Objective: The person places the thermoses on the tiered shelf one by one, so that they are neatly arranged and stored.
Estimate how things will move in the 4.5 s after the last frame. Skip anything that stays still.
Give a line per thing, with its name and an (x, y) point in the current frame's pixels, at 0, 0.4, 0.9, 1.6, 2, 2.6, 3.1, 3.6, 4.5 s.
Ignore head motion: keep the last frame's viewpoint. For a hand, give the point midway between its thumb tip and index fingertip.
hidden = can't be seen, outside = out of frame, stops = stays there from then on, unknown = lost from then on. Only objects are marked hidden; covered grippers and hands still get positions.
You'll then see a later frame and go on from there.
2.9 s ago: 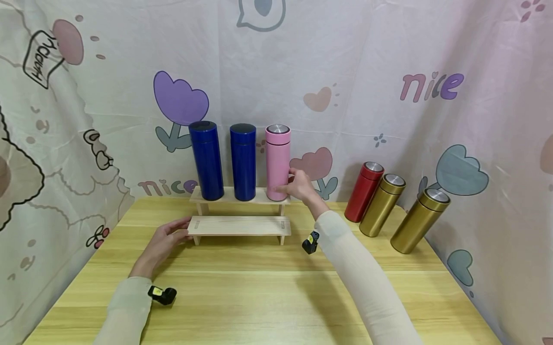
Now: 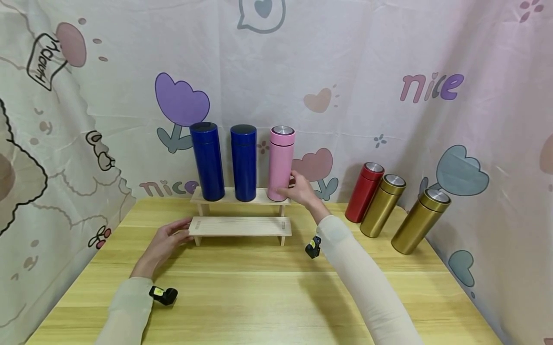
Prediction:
right hand: (274, 182) (277, 181) (289, 191) (321, 207) (346, 215) (390, 231) (405, 240) (423, 246) (414, 241)

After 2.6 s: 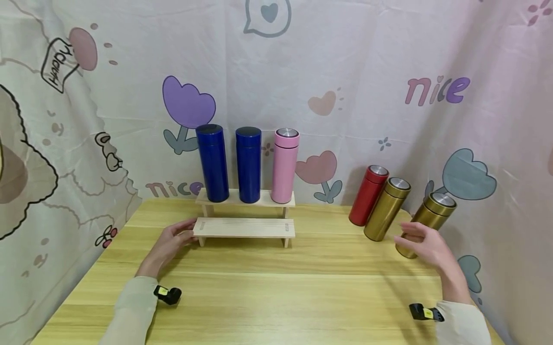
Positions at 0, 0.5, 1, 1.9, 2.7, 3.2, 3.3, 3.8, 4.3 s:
gold thermos: (427, 222) (427, 222) (427, 222) (425, 225) (426, 224) (427, 217) (424, 216) (414, 213) (394, 213)
right hand: (395, 234) (410, 244) (428, 250) (419, 245) (418, 241) (418, 234) (416, 232) (404, 229) (385, 228)

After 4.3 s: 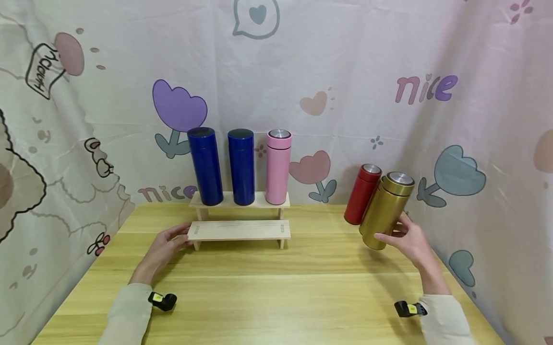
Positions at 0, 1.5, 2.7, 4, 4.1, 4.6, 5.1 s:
gold thermos: (387, 211) (319, 196) (275, 195) (217, 195) (215, 196) (210, 198) (205, 199)
right hand: (379, 226) (311, 213) (268, 211) (215, 212) (212, 212) (205, 213) (201, 214)

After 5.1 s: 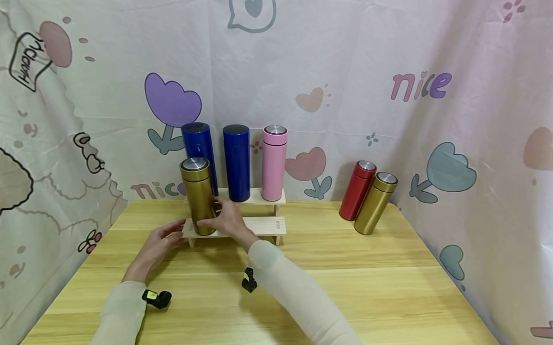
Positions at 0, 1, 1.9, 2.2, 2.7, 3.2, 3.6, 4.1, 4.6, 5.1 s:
right hand: (196, 212) (194, 213) (197, 212) (209, 211) (256, 210) (300, 215) (338, 210) (367, 218) (382, 220) (374, 219)

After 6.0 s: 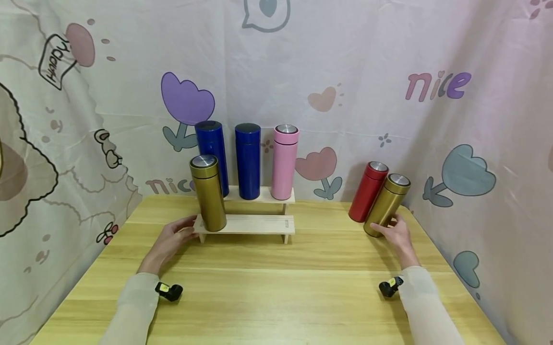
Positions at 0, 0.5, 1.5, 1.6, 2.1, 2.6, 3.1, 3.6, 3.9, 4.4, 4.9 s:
gold thermos: (386, 205) (384, 205) (355, 198) (351, 197) (332, 195) (319, 193) (307, 191) (297, 191) (292, 190) (282, 190) (274, 190)
right hand: (378, 221) (376, 221) (348, 215) (344, 214) (325, 213) (312, 210) (301, 208) (292, 208) (286, 207) (278, 207) (270, 207)

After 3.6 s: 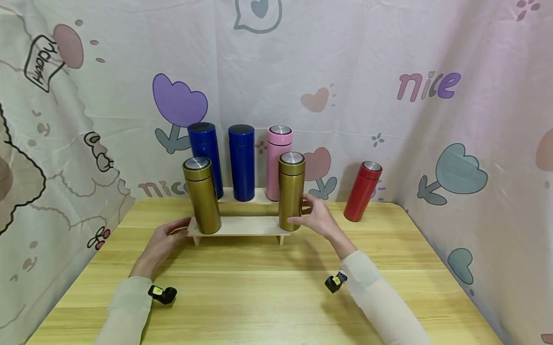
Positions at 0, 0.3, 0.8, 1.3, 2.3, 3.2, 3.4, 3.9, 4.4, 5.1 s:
gold thermos: (290, 192) (285, 191) (276, 191) (267, 192) (254, 192) (242, 195) stops
right hand: (287, 209) (281, 208) (272, 208) (265, 208) (251, 209) (239, 211) stops

